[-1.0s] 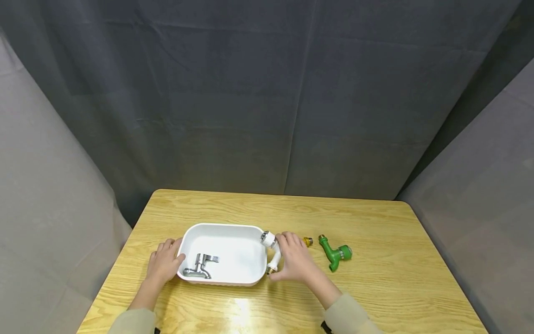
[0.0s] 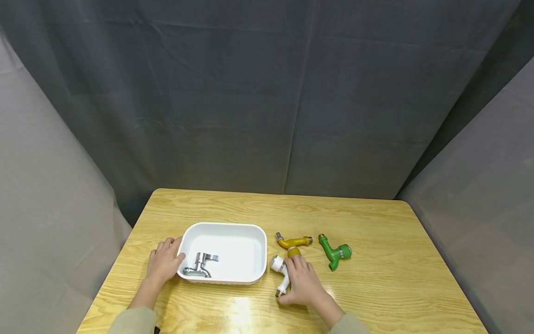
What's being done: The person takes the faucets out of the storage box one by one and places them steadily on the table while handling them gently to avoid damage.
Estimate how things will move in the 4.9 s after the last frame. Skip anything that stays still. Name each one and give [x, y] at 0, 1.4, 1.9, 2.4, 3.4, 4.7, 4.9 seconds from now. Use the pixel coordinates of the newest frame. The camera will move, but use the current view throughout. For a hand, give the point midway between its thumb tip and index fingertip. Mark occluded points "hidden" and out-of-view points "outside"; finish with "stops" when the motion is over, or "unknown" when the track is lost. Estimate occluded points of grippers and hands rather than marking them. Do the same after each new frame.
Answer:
right hand: [288, 275] [287, 278] [286, 276] [277, 254] [234, 237] [208, 255] [207, 259]

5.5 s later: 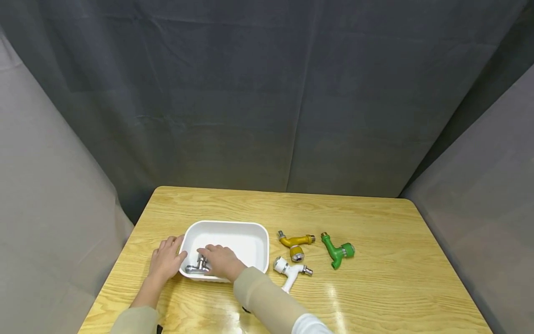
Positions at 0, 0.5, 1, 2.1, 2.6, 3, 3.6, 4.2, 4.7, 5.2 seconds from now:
chrome metal faucet: [203, 265] [209, 265] [215, 264] [225, 260] [230, 249] [241, 245] [275, 244] [306, 254] [319, 265] [330, 276]
right hand: [211, 260] [217, 260] [222, 260] [233, 256] [238, 246] [250, 242] [283, 240] [314, 248] [327, 259] [336, 270]

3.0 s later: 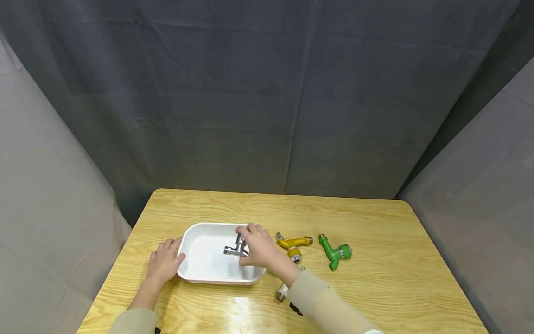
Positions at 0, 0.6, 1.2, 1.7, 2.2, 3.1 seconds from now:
chrome metal faucet: [239, 247] [273, 245] [303, 255] [317, 266] [328, 277] hidden
right hand: [248, 243] [281, 241] [311, 249] [325, 260] [334, 271] unknown

